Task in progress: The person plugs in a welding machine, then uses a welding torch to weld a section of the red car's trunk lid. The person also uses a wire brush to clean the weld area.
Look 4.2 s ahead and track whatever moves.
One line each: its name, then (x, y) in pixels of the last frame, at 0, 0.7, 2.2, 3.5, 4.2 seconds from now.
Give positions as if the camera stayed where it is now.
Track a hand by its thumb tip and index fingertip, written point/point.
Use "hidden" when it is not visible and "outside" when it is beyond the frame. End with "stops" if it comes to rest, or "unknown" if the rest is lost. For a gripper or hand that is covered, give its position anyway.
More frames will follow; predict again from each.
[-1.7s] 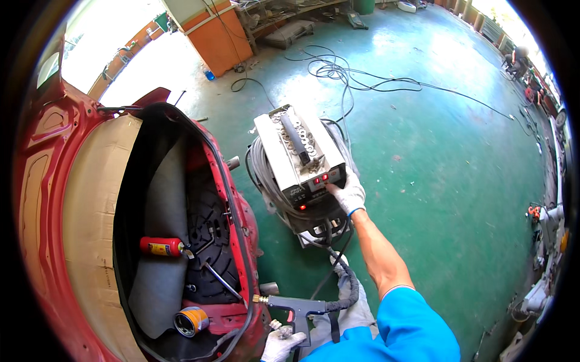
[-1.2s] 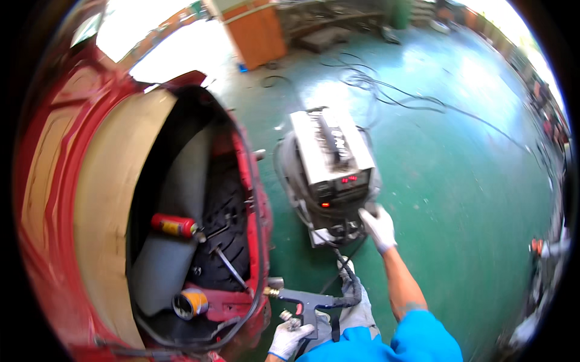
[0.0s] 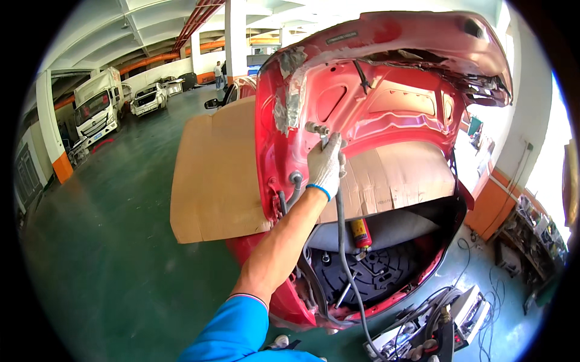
black spot welding gun with brass tip: (445, 337) (399, 271) (311, 154) (373, 227) (321, 177)
metal ground clamp with grey cable: (320, 130) (307, 130) hidden (313, 144) (310, 130)
left hand: (334, 134)/(341, 146) (325, 132)/(332, 145) (314, 137)/(321, 139) (330, 147)/(335, 159) (327, 139)/(331, 138)
right hand: (436, 356)/(431, 343) (376, 291)/(390, 257) (286, 171)/(293, 157) (346, 234)/(357, 220) (295, 194)/(305, 182)

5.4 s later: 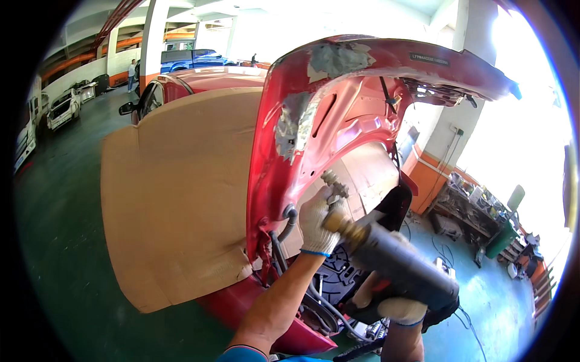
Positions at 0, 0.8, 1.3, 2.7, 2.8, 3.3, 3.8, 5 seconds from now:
black spot welding gun with brass tip: (399, 264) (391, 219) (347, 189) (453, 320) (456, 329) (452, 357) (439, 358) (455, 344)
metal ground clamp with grey cable: (335, 184) (313, 151) hidden (315, 151) stops
left hand: (337, 194)/(339, 192) (330, 165)/(334, 163) (323, 161)/(326, 162) (310, 214)/(295, 203) (311, 234)/(297, 219) (396, 315)/(392, 310) (393, 327)/(389, 324) (474, 317)/(473, 318)
right hand: (382, 313)/(384, 235) (365, 257)/(355, 226) (323, 219)/(318, 199) (449, 327)/(447, 314) (454, 334)/(449, 323) (458, 356)/(453, 348) (445, 360)/(437, 357) (461, 341)/(456, 338)

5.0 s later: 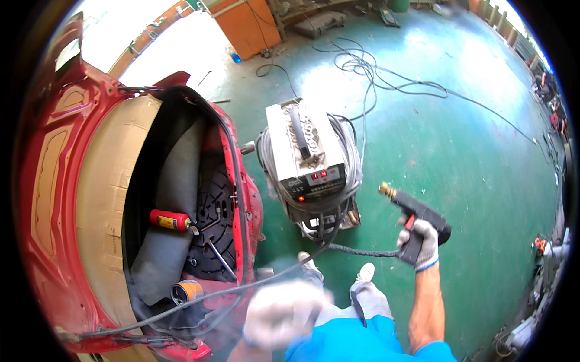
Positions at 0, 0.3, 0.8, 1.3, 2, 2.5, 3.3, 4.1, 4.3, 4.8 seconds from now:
black spot welding gun with brass tip: (419, 213) (373, 132) (256, 138) (260, 145) stops
long flat metal file: hidden hidden (294, 199) (253, 270) (263, 312) outside (91, 357) (80, 346) stops
red car trunk lid: (56, 172) (56, 172) (56, 172) (56, 172) (56, 172) (56, 172) (56, 172) (52, 201) (49, 207) (50, 218)
left hand: (310, 318)/(315, 316) (309, 181)/(306, 195) (302, 214)/(306, 220) (282, 306)/(281, 300) unknown
right hand: (418, 223)/(406, 212) (368, 143)/(353, 139) (243, 145)/(247, 149) (261, 259)/(267, 265) (280, 318)/(277, 322) outside outside/(101, 360) (98, 359)/(88, 355) stops

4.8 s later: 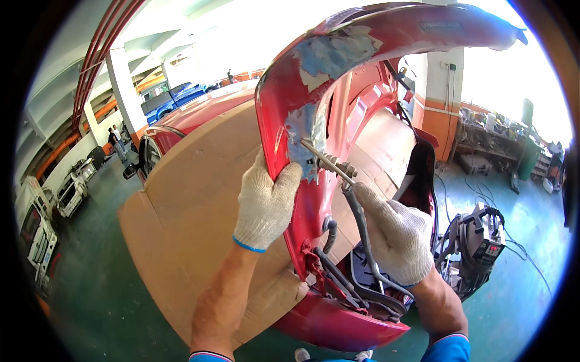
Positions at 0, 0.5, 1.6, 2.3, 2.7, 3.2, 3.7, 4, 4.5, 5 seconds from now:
long flat metal file: (328, 162) (330, 165) (335, 170) (338, 165) (326, 160) (325, 160) (326, 160) (322, 164) (312, 150) (310, 151)
left hand: (295, 165)/(289, 146) (295, 165)/(291, 156) (293, 165)/(289, 160) (294, 164)/(289, 156) (294, 165)/(288, 155) stops
right hand: (378, 215)/(363, 190) (379, 217)/(366, 192) (383, 220)/(371, 196) (392, 209)/(376, 187) (383, 204)/(365, 180) (373, 208)/(360, 186) (372, 211)/(359, 181) (362, 216)/(352, 185) (360, 204)/(347, 179) (356, 206)/(344, 182)

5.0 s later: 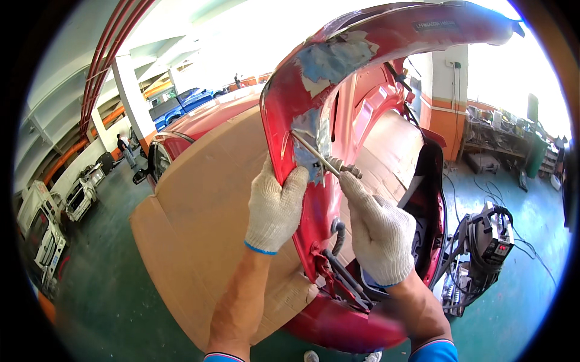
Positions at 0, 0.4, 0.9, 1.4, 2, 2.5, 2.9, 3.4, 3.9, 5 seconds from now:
long flat metal file: (316, 155) (315, 152) (316, 153) (314, 153) (313, 166) (332, 184) (351, 197) (340, 174) (345, 86) (346, 114)
red car trunk lid: (344, 89) (346, 87) (346, 87) (344, 90) (346, 91) (347, 86) (367, 82) (359, 84) (356, 81) (362, 75)
left hand: (301, 170)/(295, 155) (302, 170)/(297, 159) (301, 170)/(297, 158) (300, 171)/(297, 159) (301, 168)/(297, 157) (298, 169)/(292, 159) (318, 73)/(273, 53) (286, 89)/(276, 56) stops
right hand: (362, 208)/(349, 184) (358, 207)/(347, 180) (357, 205)/(344, 175) (355, 206)/(343, 175) (349, 214)/(340, 187) (365, 239)/(360, 211) (379, 250)/(374, 223) (368, 237)/(366, 209) (373, 171)/(372, 127) (374, 182)/(380, 143)

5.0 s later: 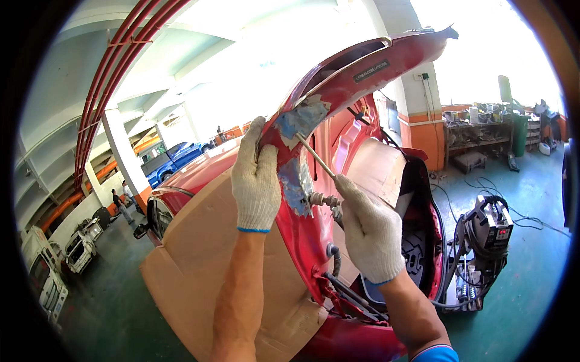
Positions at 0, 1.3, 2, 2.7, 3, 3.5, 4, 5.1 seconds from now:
long flat metal file: (316, 157) (351, 108) (330, 109) (329, 108) (351, 187) (370, 244) (323, 204) (314, 203)
red car trunk lid: (326, 122) (329, 120) (328, 120) (326, 122) (329, 122) (329, 129) (324, 131) (322, 133)
left hand: (270, 147)/(260, 121) (271, 147)/(262, 122) (271, 149)/(263, 124) (271, 148)/(262, 122) (271, 147)/(260, 122) (290, 177)/(280, 164) (292, 200)/(286, 197) (291, 201)/(287, 194)
right hand: (348, 203)/(344, 173) (410, 131)/(391, 115) (395, 132)/(375, 117) (388, 117)/(362, 99) (390, 176)/(370, 164) (402, 267)/(391, 252) (349, 243)/(344, 224) (337, 247)/(332, 227)

